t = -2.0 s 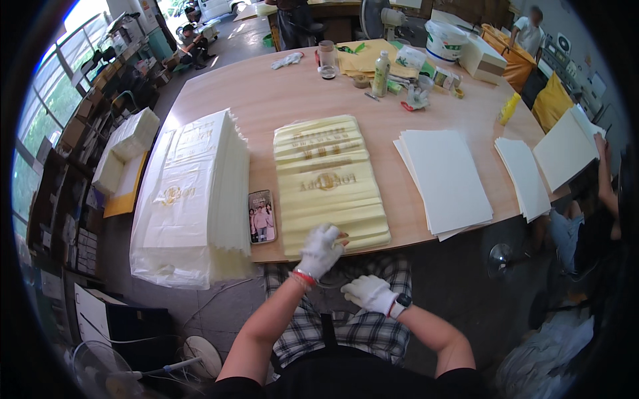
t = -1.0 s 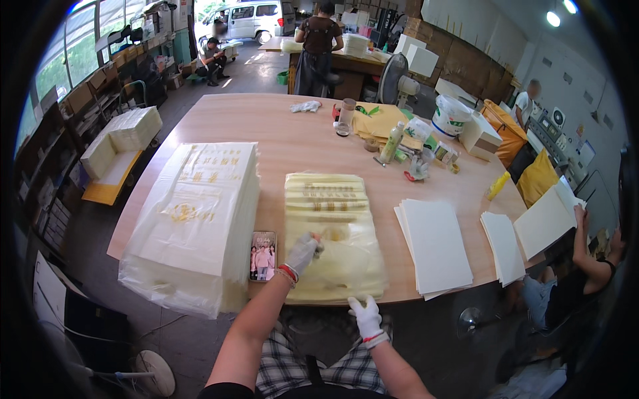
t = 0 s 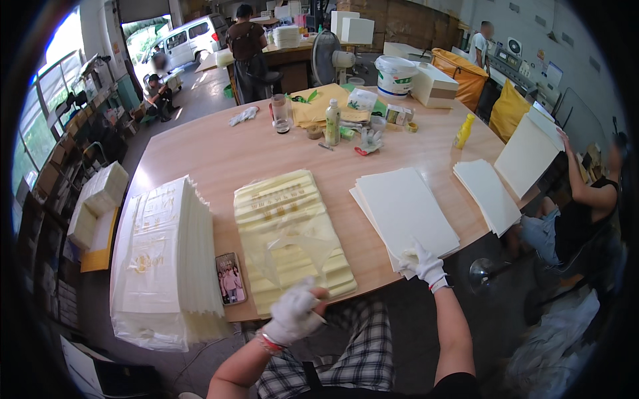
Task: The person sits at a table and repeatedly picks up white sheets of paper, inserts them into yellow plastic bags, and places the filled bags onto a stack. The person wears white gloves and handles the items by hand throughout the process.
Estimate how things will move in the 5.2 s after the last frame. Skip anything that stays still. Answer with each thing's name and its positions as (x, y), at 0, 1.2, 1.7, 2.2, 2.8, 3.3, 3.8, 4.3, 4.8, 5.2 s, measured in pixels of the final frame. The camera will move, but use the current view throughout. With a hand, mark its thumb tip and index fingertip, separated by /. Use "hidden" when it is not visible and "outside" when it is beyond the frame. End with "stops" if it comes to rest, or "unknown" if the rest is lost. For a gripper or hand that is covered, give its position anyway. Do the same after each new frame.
yellow printed plastic bag: (292, 239) (274, 244) (289, 233) (294, 256) (301, 324) (303, 321) stops
white paper sheets: (407, 214) (345, 280) (310, 280) (311, 319) (302, 332) (304, 329) (303, 326) (304, 326) (303, 327) (304, 322)
left hand: (325, 305)/(325, 294) (285, 245)/(269, 220) (325, 286)/(329, 268) (275, 316)/(270, 308) (284, 381)/(277, 381) (281, 381)/(275, 381) (283, 383)/(277, 381) (284, 383)/(276, 382) (283, 381)/(275, 382) (290, 378)/(283, 377)
right hand: (403, 264)/(414, 241) (372, 321)/(370, 308) (351, 263)/(361, 248) (362, 302)/(363, 273) (342, 372)/(340, 363) (287, 357)/(267, 343) (290, 348)/(272, 335) (290, 346)/(276, 333) (293, 353)/(280, 338) (355, 349)/(351, 327)

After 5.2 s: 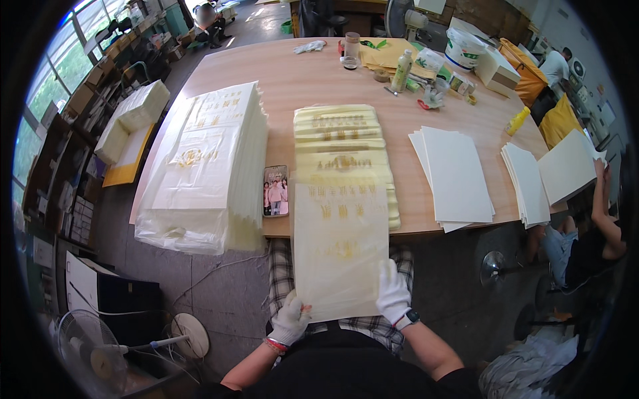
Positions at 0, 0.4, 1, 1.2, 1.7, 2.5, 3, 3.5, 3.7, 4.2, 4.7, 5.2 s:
yellow printed plastic bag: (341, 244) (351, 268) (332, 213) (224, 148) (195, 155) stops
white paper sheets: (341, 249) (350, 262) (333, 206) (225, 141) (204, 149) hidden hidden hidden hidden hidden hidden hidden
yellow printed plastic bag: (341, 155) (341, 155) (341, 155) (341, 155) (341, 155) (345, 161) (344, 159) (343, 164) (347, 168) stops
white paper sheets: (456, 175) (456, 175) (456, 175) (456, 175) (456, 175) (456, 175) (456, 175) (456, 175) (459, 178) (438, 216) (426, 223) (384, 214)
left hand: (310, 307)/(303, 305) (309, 325)/(314, 313) (296, 296)/(297, 290) (172, 232)/(178, 233) (220, 259)/(222, 258) (353, 215)/(346, 213) (356, 155)/(357, 151) (356, 185)/(356, 159) (360, 211)/(364, 189) (412, 233)/(415, 232) (403, 280)/(407, 249) (402, 228)/(409, 210)
right hand: (379, 291)/(383, 266) (388, 325)/(396, 302) (370, 264)/(360, 251) (290, 222)/(285, 211) (283, 268)/(276, 263) (363, 229)/(358, 226) (353, 190)/(363, 179) (392, 229)/(391, 222) (432, 222)/(450, 201) (426, 254)/(428, 249) (418, 255)/(418, 244) (405, 252)/(412, 242)

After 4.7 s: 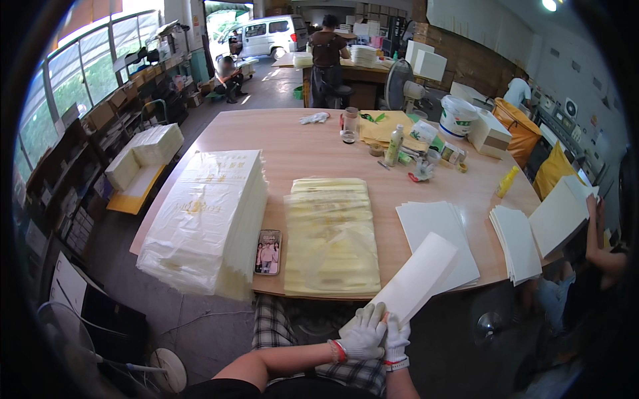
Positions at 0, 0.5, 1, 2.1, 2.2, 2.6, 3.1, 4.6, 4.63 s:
yellow printed plastic bag: (332, 237) (335, 237) (335, 241) (328, 291) (325, 295) (241, 213) (197, 206) stops
white paper sheets: (404, 287) (365, 280) (337, 282) (329, 286) (326, 289) (242, 205) (205, 202) hidden hidden
yellow printed plastic bag: hidden hidden hidden (305, 230) (305, 230) (305, 230) (305, 230) (332, 222) (331, 223)
left hand: (380, 339)/(385, 311) (379, 291)/(387, 276) (308, 266)/(310, 254) (276, 353)/(280, 352) (286, 348)/(288, 348) (188, 283)/(187, 285) (196, 295)/(198, 296) (342, 226)/(344, 216) (343, 224)/(345, 213)
right hand: (397, 317)/(399, 308) (384, 315)/(391, 305) (385, 276)/(390, 260) (372, 371)/(373, 356) (379, 355)/(378, 345) (285, 285)/(284, 272) (261, 307)/(256, 302) (330, 259)/(334, 248) (331, 261)/(333, 250)

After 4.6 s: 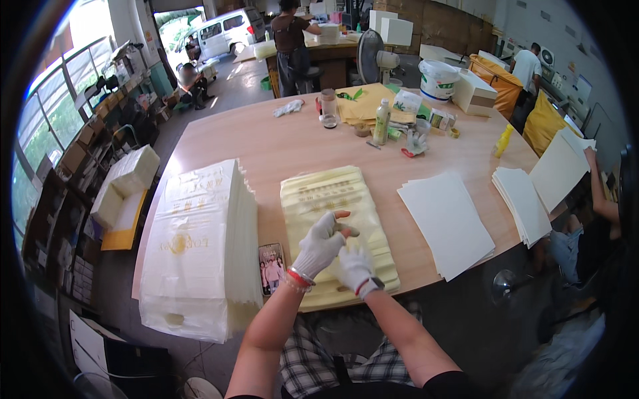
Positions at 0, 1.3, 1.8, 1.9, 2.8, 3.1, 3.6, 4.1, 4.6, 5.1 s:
yellow printed plastic bag: (335, 232) (334, 237) (334, 237) (332, 236) (338, 230) (350, 265) (350, 328) (350, 296) (186, 237) (185, 241)
white paper sheets: (446, 224) (422, 285) (421, 274) (427, 273) (354, 286) (356, 324) (350, 326) (349, 292) (183, 234) hidden
left hand: (349, 230)/(348, 215) (395, 312)/(397, 298) (366, 288)/(356, 259) (337, 259)/(326, 233) (314, 284)/(313, 268) (313, 333)/(310, 322) (319, 391)/(318, 386) (327, 358)/(328, 357) (142, 295)/(140, 290) (336, 316)/(336, 309)
right hand: (340, 263)/(340, 252) (440, 304)/(439, 301) (416, 307)/(419, 296) (417, 317)/(420, 305) (401, 276)/(403, 250) (402, 325)/(407, 295) (394, 384)/(394, 374) (389, 332)/(386, 322) (224, 308)/(223, 309) (378, 337)/(374, 334)

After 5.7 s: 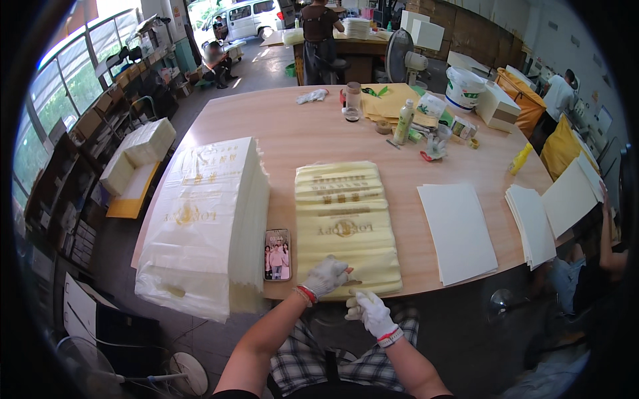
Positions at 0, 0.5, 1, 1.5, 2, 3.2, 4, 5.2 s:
yellow printed plastic bag: (345, 227) (344, 228) (342, 226) (352, 231) (352, 231) (357, 223) (352, 273) (237, 227)
white paper sheets: (457, 232) (457, 232) (457, 232) (459, 231) (440, 285) (368, 273) (350, 322) (228, 227)
left hand: (348, 272)/(341, 275) (316, 213)/(325, 217) (360, 237)/(356, 217) (340, 301)/(344, 278) (413, 294)/(416, 294) (387, 287)/(395, 264) (307, 347)/(303, 339) (180, 318)/(187, 320)
right hand: (361, 294)/(352, 292) (377, 279)/(386, 276) (346, 276)/(345, 266) (443, 277)/(458, 261) (409, 331)/(412, 324) (403, 276)/(414, 261) (392, 337)/(405, 311) (305, 287)/(298, 272)

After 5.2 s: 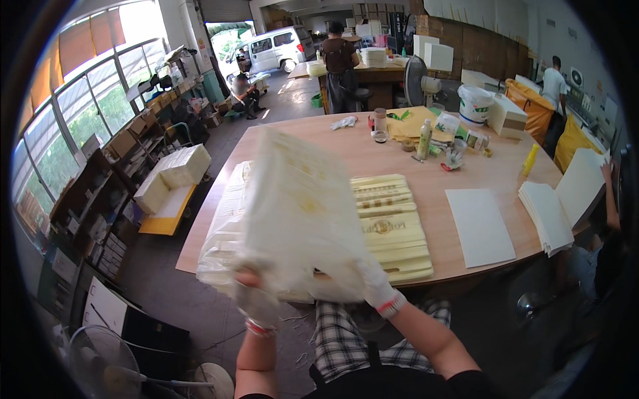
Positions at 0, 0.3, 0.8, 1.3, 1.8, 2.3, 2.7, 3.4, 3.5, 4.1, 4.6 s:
yellow printed plastic bag: (303, 212) (256, 209) stops
white paper sheets: (303, 204) (258, 203) hidden hidden hidden hidden hidden hidden hidden hidden hidden
white paper sheets: (479, 226) (479, 226) (479, 226) (479, 226) (479, 226) (479, 226) (480, 234) (452, 284) (445, 278) (409, 267) (393, 273)
left hand: (254, 278)/(260, 280) (201, 267)/(205, 265) (389, 282)/(387, 278) (385, 267)/(380, 268) (380, 222)/(383, 221) (388, 242)/(387, 221) (408, 288)/(412, 283) (433, 314)/(430, 293) (430, 328)/(432, 301) (420, 273)/(421, 252) (364, 256)/(371, 246)
right hand: (354, 266)/(347, 256) (285, 270)/(283, 271) (396, 323)/(390, 322) (396, 286)/(390, 285) (392, 262)/(403, 254) (442, 259)/(446, 253) (467, 280)/(472, 270) (466, 303)/(453, 298) (442, 302)/(438, 296) (427, 294)/(429, 286) (429, 251)/(432, 241)

